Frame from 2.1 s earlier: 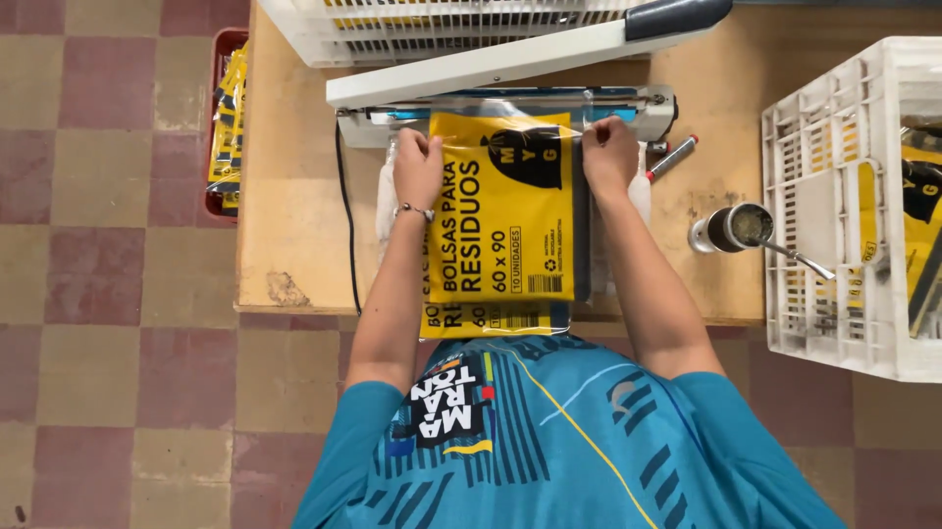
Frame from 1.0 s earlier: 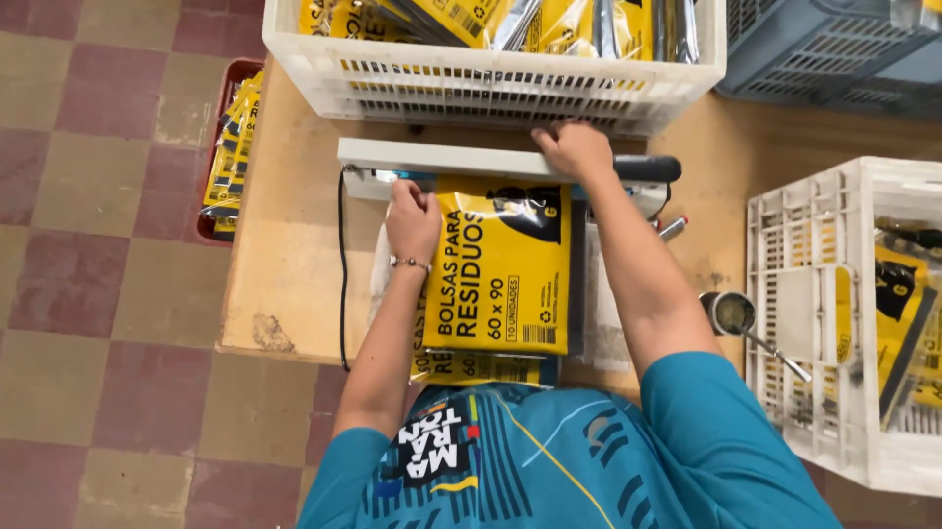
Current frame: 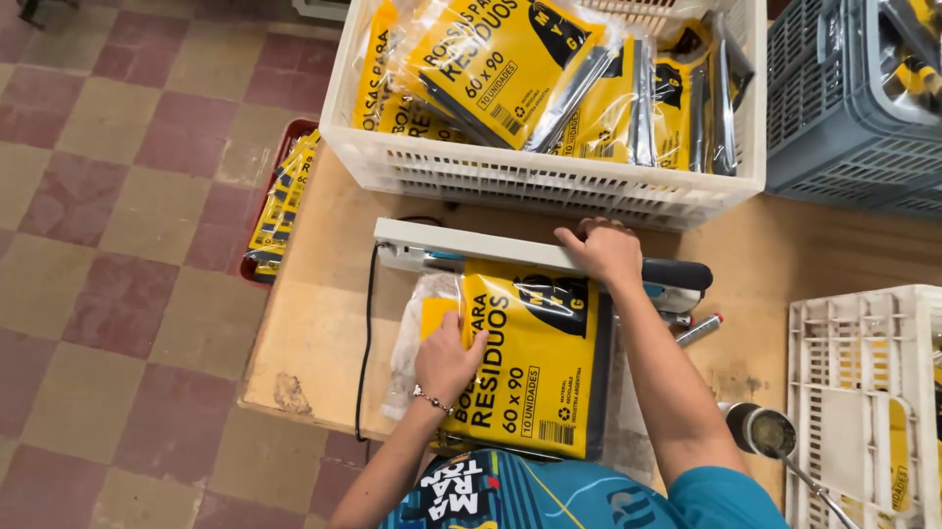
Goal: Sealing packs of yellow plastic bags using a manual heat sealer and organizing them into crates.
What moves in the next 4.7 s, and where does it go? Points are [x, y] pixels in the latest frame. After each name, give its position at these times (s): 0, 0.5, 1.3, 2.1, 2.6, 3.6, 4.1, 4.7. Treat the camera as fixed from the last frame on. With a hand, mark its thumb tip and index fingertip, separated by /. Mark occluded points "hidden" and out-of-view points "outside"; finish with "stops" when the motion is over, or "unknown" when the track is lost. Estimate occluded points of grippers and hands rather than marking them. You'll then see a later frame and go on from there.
yellow pack of trash bags: [527, 360] [530, 355] [536, 331] [693, 345] [794, 388] outside stops
yellow pack of trash bags: [437, 313] [437, 313] [437, 313] [437, 313] [488, 372] [530, 349] [530, 347] [521, 347]
left hand: [485, 332]/[463, 327] [497, 336]/[467, 327] [490, 332]/[473, 338] [522, 419]/[513, 398] [430, 357]/[405, 335] [466, 287]/[439, 276] [464, 262]/[453, 266] [456, 257]/[446, 262]
right hand: [557, 234]/[581, 243] [559, 232]/[584, 244] [590, 319]/[606, 314] outside unknown

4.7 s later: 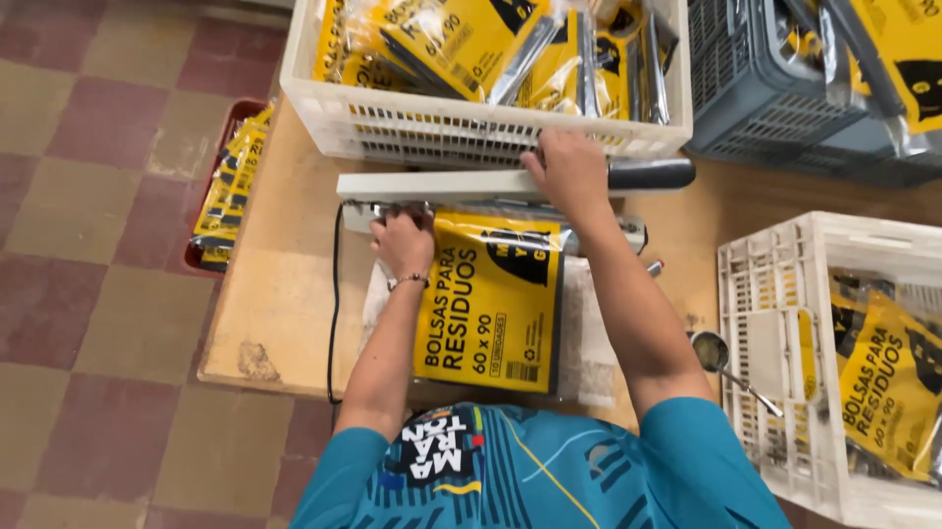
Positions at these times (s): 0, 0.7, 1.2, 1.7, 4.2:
heat sealer arm with black handle: [515, 182] [502, 204] [505, 200] [508, 201] [528, 175]
yellow pack of trash bags: [490, 301] [890, 385] stops
yellow pack of trash bags: [464, 37] [464, 37] [472, 18] [473, 11] [495, 308]
left hand: [425, 216]/[415, 223] [415, 64]/[422, 64] [445, 88]/[452, 71] [458, 69]/[463, 65] [497, 410]/[491, 383]
right hand: [523, 160]/[546, 163] [522, 183]/[535, 201] [522, 183]/[539, 197] [523, 181]/[539, 196] outside

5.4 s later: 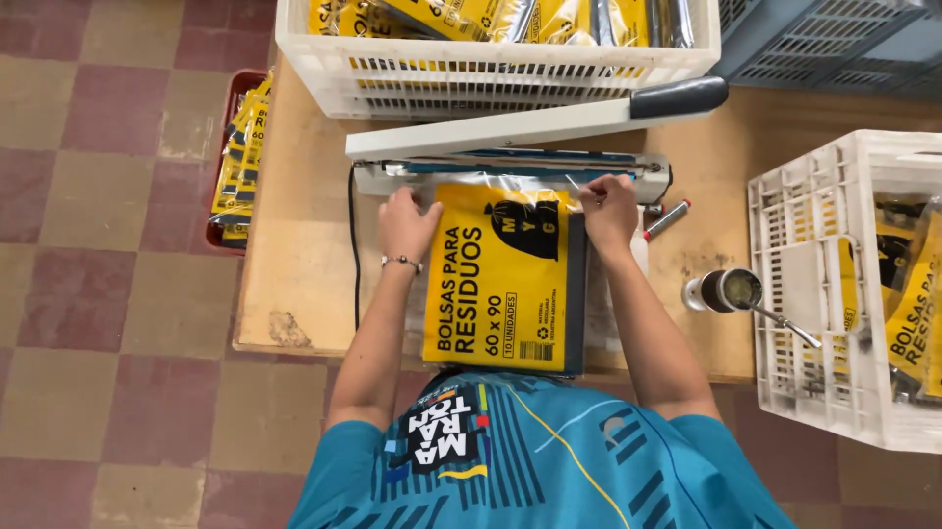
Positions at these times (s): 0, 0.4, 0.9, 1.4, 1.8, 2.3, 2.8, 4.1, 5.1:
heat sealer arm with black handle: [537, 123] [537, 123] [536, 126] [510, 150] [511, 155] [512, 154] [518, 154] [546, 120] [546, 120]
yellow pack of trash bags: [503, 275] [508, 266] [504, 261] [500, 263] [500, 278] [502, 282] [505, 268] [734, 183] [924, 297]
yellow pack of trash bags: hidden [491, 355] [491, 355] [491, 355] [491, 355] [491, 355] [491, 355] [491, 355] [496, 273]
left hand: [443, 207]/[419, 200] [436, 183]/[429, 184] [433, 170]/[426, 180] [426, 176]/[420, 182] [448, 223]/[430, 218] [444, 220]/[438, 238] [486, 233]/[453, 233] [528, 279]/[510, 262] [444, 207]/[411, 192]
right hand: [579, 190]/[588, 190] [590, 173]/[594, 175] [547, 126]/[555, 129] [523, 129]/[546, 145] [526, 137]/[544, 146] [528, 136]/[544, 144] [532, 136]/[549, 147] outside [583, 210]/[601, 192]

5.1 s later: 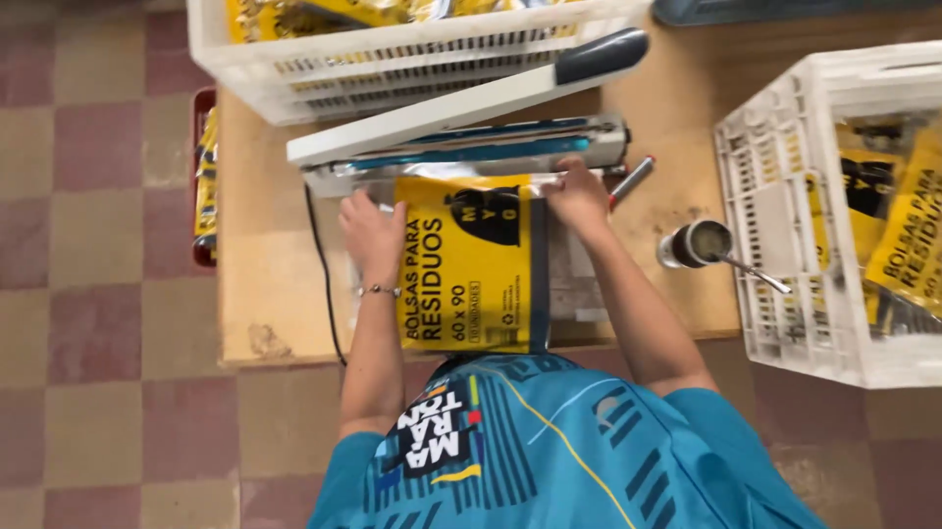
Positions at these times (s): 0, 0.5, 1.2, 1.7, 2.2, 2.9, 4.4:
heat sealer arm with black handle: [471, 104] [471, 104] [458, 112] [452, 139] [454, 133] [444, 137] [454, 108]
yellow pack of trash bags: [468, 264] [470, 245] [468, 242] [460, 246] [460, 246] [460, 246] outside
yellow pack of trash bags: outside outside outside outside outside outside [450, 253]
left hand: [403, 208]/[366, 197] [388, 192]/[375, 193] [373, 179]/[373, 183] [338, 57]/[337, 58] [358, 8]/[372, 4] outside [454, 331]/[443, 301]
right hand: [545, 190]/[561, 168] [538, 151]/[543, 152] [463, 81]/[490, 104] [482, 113]/[493, 122] [480, 111]/[490, 120] [483, 105]/[491, 115] outside

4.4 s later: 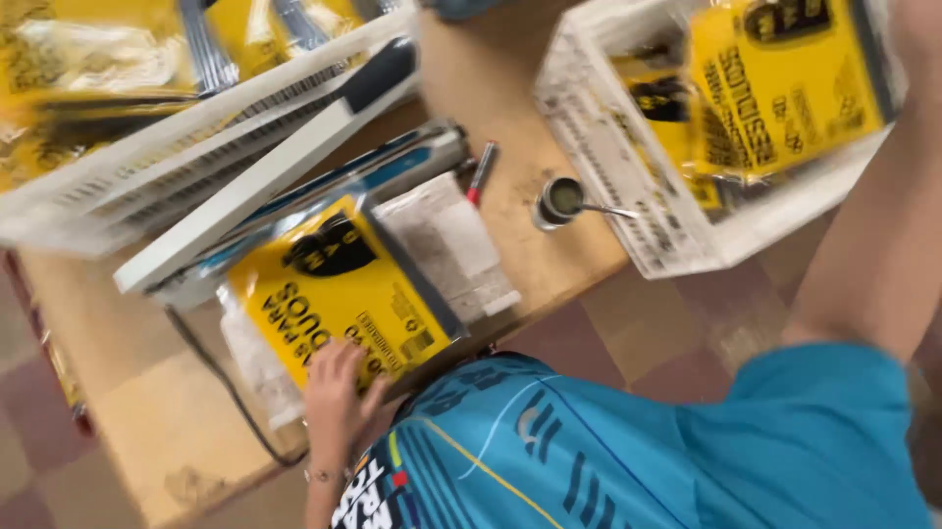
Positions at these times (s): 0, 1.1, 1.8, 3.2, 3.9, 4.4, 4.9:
heat sealer arm with black handle: [272, 169] [272, 169] [295, 192] [300, 189] [271, 165] stops
yellow pack of trash bags: [787, 81] [689, 126] [689, 126] [689, 126] [689, 126] [689, 126] hidden
yellow pack of trash bags: [346, 301] [363, 283] [355, 292] [361, 287] [364, 274] [416, 249] [740, 74]
yellow pack of trash bags: [88, 51] [88, 51] [88, 51] outside [107, 409] [268, 305] [329, 300]
left hand: [384, 373]/[360, 350] [242, 263]/[237, 276] [219, 260]/[227, 273] outside [36, 484]/[47, 461] [264, 386]/[268, 363] [384, 363]/[360, 341]
right hand: outside/[841, 8] [389, 176]/[395, 162] [304, 149]/[327, 152] [309, 151]/[338, 158] [374, 243]/[409, 222] [468, 238]/[480, 241] [677, 113]/[670, 89]

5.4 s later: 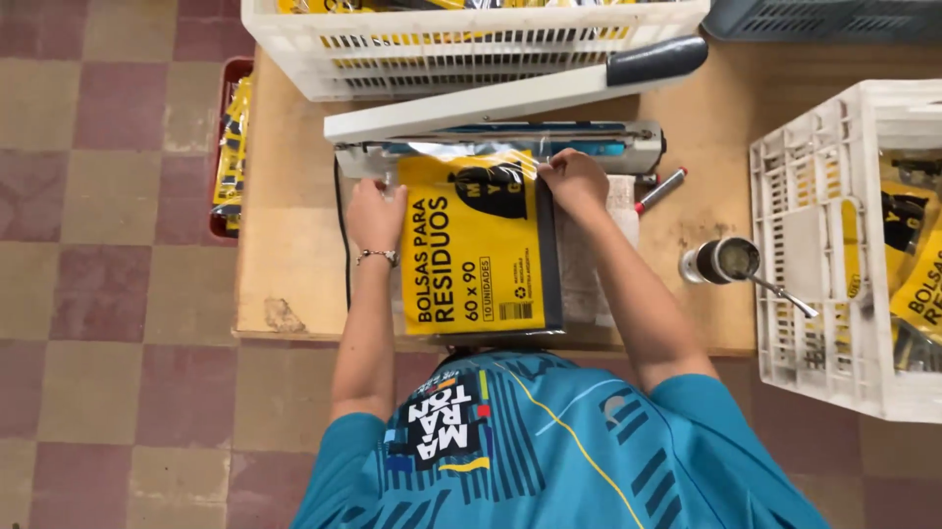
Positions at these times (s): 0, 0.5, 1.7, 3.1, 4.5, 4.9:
heat sealer arm with black handle: [518, 96] [518, 96] [495, 127] [503, 108] [509, 91] [509, 91]
yellow pack of trash bags: [478, 242] [487, 234] [484, 235] [484, 235] outside [936, 271]
yellow pack of trash bags: outside outside outside outside [477, 225] [474, 236]
left hand: [405, 190]/[383, 189] [410, 168]/[400, 171] outside [195, 13]/[203, 12] [465, 297]/[454, 271] [397, 191]/[369, 180]
right hand: [540, 169]/[551, 168] [561, 156]/[567, 158] [509, 100]/[525, 113] [514, 94]/[517, 98] outside [538, 152]/[553, 148]

